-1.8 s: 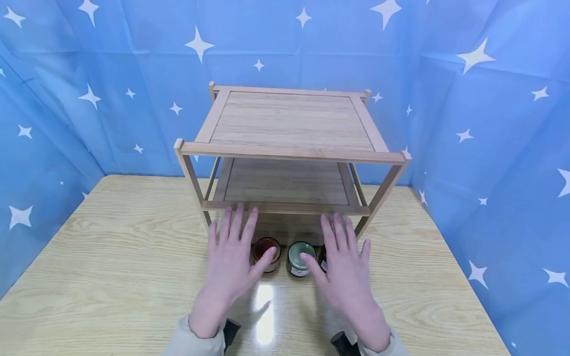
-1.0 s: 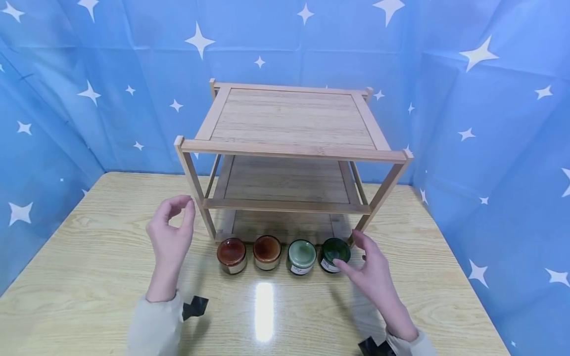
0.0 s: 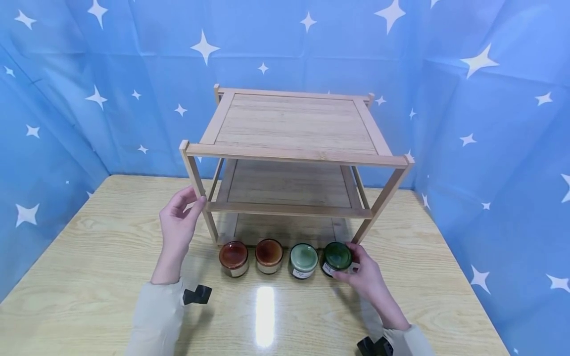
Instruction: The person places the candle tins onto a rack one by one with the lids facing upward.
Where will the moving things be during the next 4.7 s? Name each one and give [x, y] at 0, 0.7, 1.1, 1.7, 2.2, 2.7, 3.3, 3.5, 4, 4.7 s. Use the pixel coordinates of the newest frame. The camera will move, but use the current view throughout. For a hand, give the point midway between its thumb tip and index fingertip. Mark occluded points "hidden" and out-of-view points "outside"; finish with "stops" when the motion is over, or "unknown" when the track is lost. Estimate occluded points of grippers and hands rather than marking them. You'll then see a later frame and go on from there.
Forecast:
dark green candle jar: [337, 258] [336, 259] [337, 258] [344, 250] [348, 243] [344, 230] [333, 193] [323, 172] [285, 128] [252, 107]
right hand: [347, 260] [344, 260] [345, 258] [353, 252] [357, 246] [353, 231] [344, 194] [334, 175] [297, 131] [257, 105]

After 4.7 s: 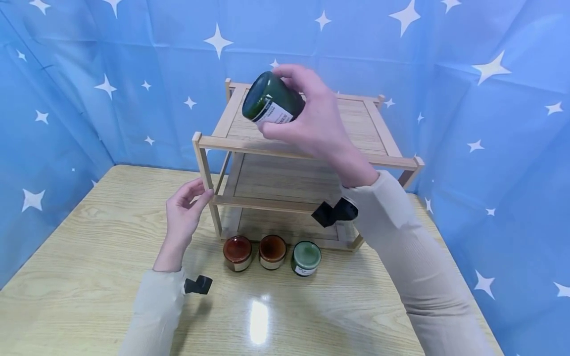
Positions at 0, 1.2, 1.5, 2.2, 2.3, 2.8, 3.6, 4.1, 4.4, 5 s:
dark green candle jar: [272, 102] [252, 100] [251, 104] [249, 111] stops
right hand: [273, 101] [257, 96] [254, 97] [251, 101] [251, 101] [261, 96] [301, 142] [310, 186] [315, 204] [321, 232]

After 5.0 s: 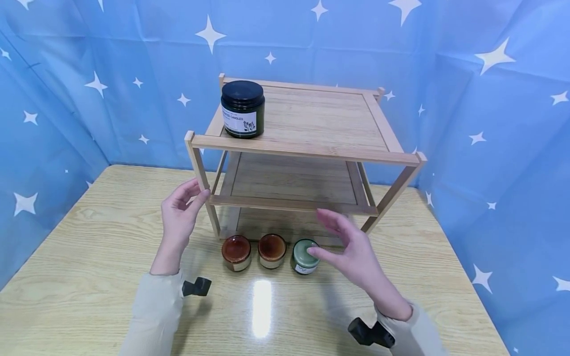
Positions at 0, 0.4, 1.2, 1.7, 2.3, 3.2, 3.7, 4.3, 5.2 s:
light green candle jar: [305, 256] [305, 256] [305, 256] [306, 256] [309, 256] [317, 238] [318, 224] [316, 202] [314, 153]
right hand: [321, 231] [323, 243] [318, 255] [314, 258] [315, 259] [323, 239] [325, 225] [321, 204] [318, 151]

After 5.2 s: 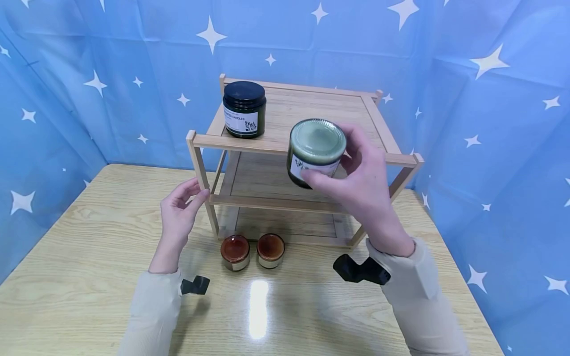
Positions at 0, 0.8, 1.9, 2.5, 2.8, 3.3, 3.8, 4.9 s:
light green candle jar: [315, 153] [310, 112] [305, 106] [306, 103] [303, 107] [298, 112] [294, 115] [294, 114]
right hand: [319, 151] [310, 105] [311, 104] [315, 97] [308, 95] [303, 100] [299, 101] [322, 113]

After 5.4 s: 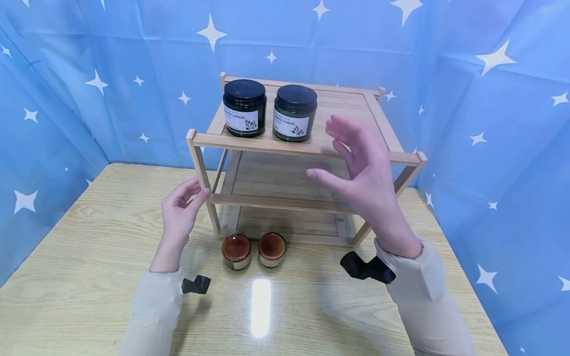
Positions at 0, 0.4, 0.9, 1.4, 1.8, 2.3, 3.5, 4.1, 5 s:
amber candle jar: [272, 249] [272, 249] [272, 249] [272, 249] [272, 249] [272, 249] [272, 248] [276, 248] [297, 242]
right hand: [329, 149] [329, 176] [319, 202] [306, 224] [298, 236] [294, 241] [280, 249] [284, 248] [304, 241]

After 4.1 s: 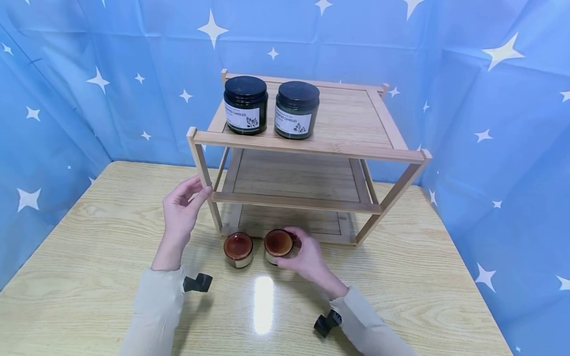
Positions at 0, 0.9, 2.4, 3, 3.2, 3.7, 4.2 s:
amber candle jar: [278, 246] [299, 241] [362, 202] [391, 150] [388, 136] [375, 118] [369, 106]
right hand: [286, 246] [306, 240] [371, 200] [397, 142] [391, 127] [377, 105] [371, 102]

